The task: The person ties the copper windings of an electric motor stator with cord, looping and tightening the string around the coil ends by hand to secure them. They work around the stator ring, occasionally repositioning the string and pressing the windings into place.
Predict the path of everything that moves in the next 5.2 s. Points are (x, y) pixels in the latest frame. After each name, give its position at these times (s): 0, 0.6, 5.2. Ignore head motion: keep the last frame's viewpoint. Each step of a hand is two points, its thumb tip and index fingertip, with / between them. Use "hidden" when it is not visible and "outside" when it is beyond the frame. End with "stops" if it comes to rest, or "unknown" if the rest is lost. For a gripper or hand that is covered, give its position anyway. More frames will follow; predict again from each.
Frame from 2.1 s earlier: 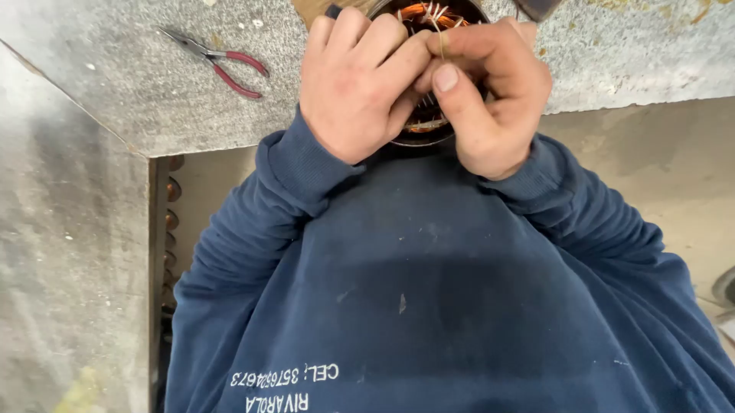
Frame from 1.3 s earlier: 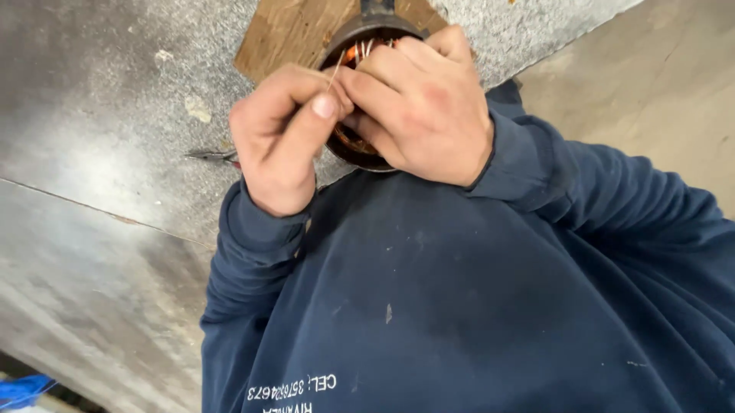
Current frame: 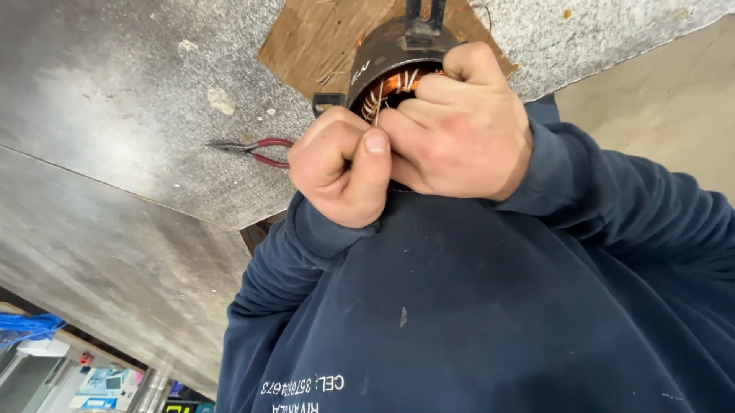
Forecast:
electric motor stator with copper windings: (396, 98) (390, 99) (382, 117)
left hand: (382, 131)/(369, 156) (356, 131)/(364, 158) (330, 115)/(327, 98)
right hand: (377, 145)/(403, 135) (375, 157)/(400, 141) (401, 72)/(360, 83)

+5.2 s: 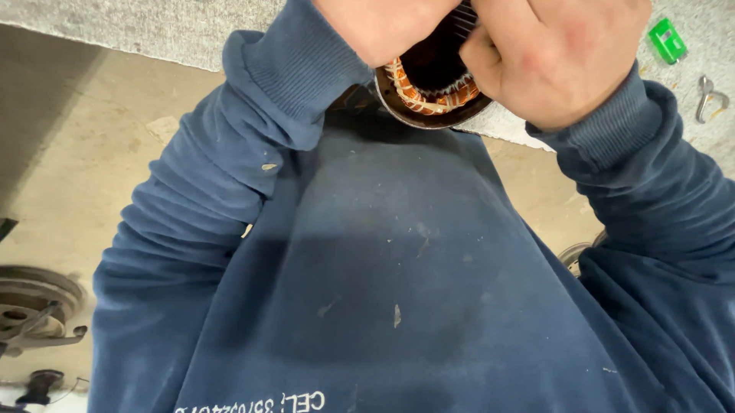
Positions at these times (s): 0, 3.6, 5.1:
electric motor stator with copper windings: (434, 63) (412, 73) (420, 53)
right hand: (529, 30)/(503, 11) (495, 25)/(477, 9) (496, 26)/(484, 22)

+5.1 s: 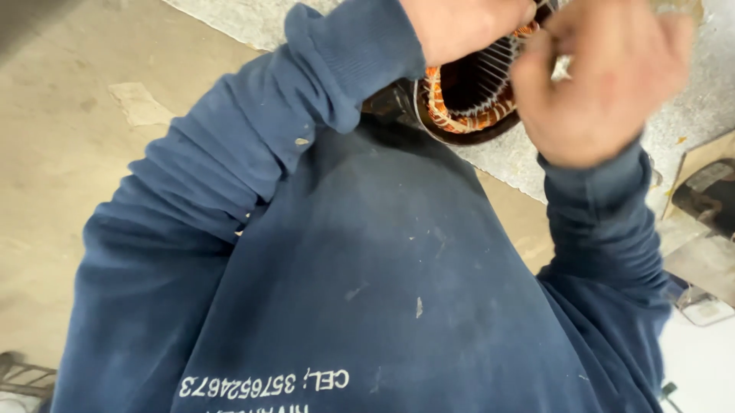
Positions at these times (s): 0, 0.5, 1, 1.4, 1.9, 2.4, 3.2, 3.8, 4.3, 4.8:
electric motor stator with copper windings: (477, 75) (453, 65) (422, 52) (475, 12) (475, 18) (468, 26) (467, 29) (466, 28) (464, 27) (459, 30)
red-handled needle-nose pliers: hidden hidden outside outside (662, 40) (615, 17) (607, 8) (606, 4) outside outside

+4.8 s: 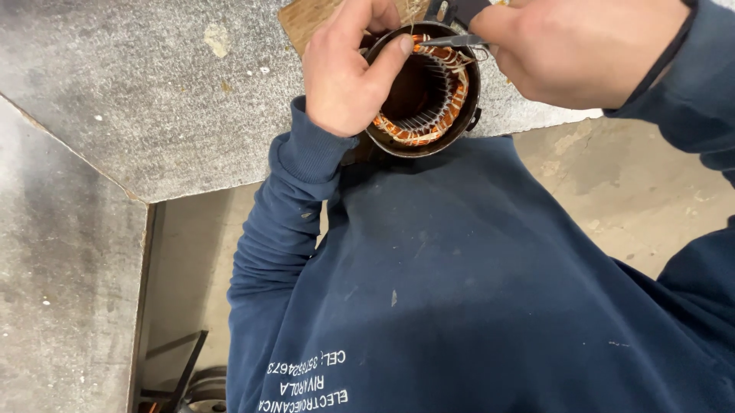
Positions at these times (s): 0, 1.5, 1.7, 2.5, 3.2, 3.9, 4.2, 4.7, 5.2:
electric motor stator with copper windings: (419, 89) (428, 81) (424, 80) (420, 76) (423, 72) (420, 67) (418, 53) (466, 56) (481, 62)
white lacing cord: (423, 41) (485, 48) (431, 15) (428, 7) outside (429, 48) (417, 32) (452, 37) (474, 39)
red-handled needle-nose pliers: (466, 40) hidden hidden hidden outside stops
left hand: (405, 40)/(389, 24) (412, 29)/(394, 11) (407, 24)/(390, 5) (408, 21)/(384, 5) (409, 17)/outside (409, 13)/outside (408, 7)/outside (451, 20)/outside (460, 13)/outside
right hand: (503, 42)/(511, 45) outside (454, 45)/(424, 30) outside (458, 9)/outside (434, 105)/(435, 80) (411, 105)/(417, 71) (450, 85)/(459, 83) (482, 75)/(489, 89)

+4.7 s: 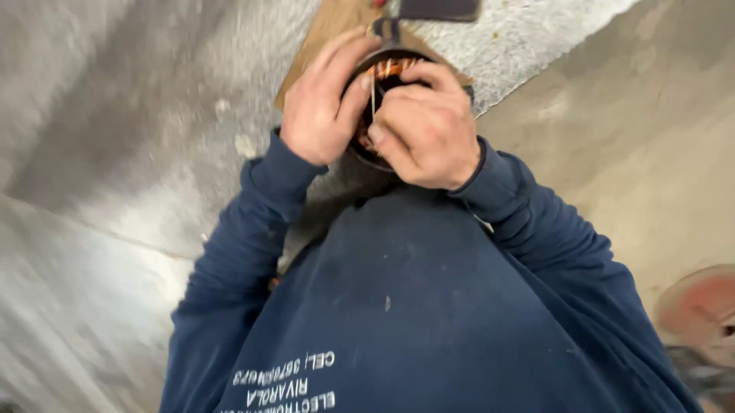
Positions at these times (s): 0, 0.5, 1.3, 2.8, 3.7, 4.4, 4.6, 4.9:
electric motor stator with copper windings: (385, 106) (405, 104) (411, 106) (408, 107) (355, 163) (371, 172) (374, 167) (377, 168)
white lacing cord: (373, 94) (395, 88) (391, 69) (404, 52) (350, 89) (377, 106) (359, 113) (366, 103)
left hand: (364, 84)/(369, 49) (374, 75)/(384, 39) (396, 61)/(389, 53) (405, 38)/(383, 41) (350, 139)/(335, 112) (363, 140)/(354, 112) stops
right hand: (375, 132)/(383, 128) (403, 115)/(415, 123) (409, 98)/(400, 93) (411, 87)/(406, 84) (354, 97)/(342, 104) (393, 154)/(380, 135) (385, 145)/(371, 129) (389, 136)/(382, 129)

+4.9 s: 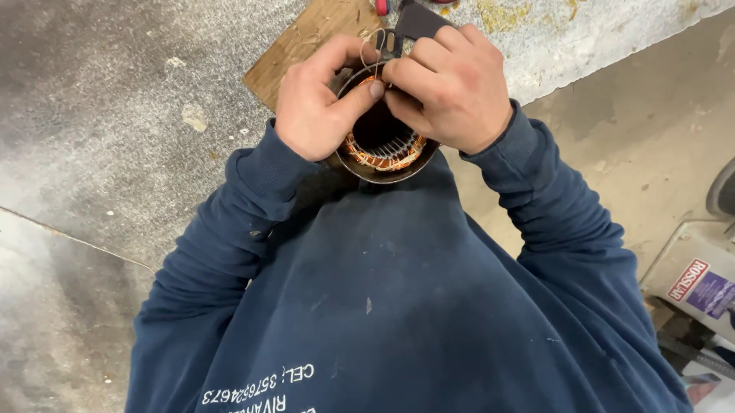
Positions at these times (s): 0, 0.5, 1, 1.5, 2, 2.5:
electric motor stator with copper windings: (386, 122) (367, 124) (375, 124) (377, 121) (379, 123) (370, 123)
white lacing cord: (373, 48) (354, 53) (384, 87) (388, 108) (393, 83) (387, 113)
left hand: (376, 86)/(372, 56) (359, 86)/(358, 56) (365, 85)/(361, 64) (366, 86)/(365, 67) (367, 85)/(364, 68) (364, 85)/(355, 69)
right hand: (399, 88)/(397, 78) (385, 94)/(382, 89) (398, 100)/(408, 79) (401, 129)/(410, 128) (406, 115)/(423, 99) (395, 148)/(408, 143)

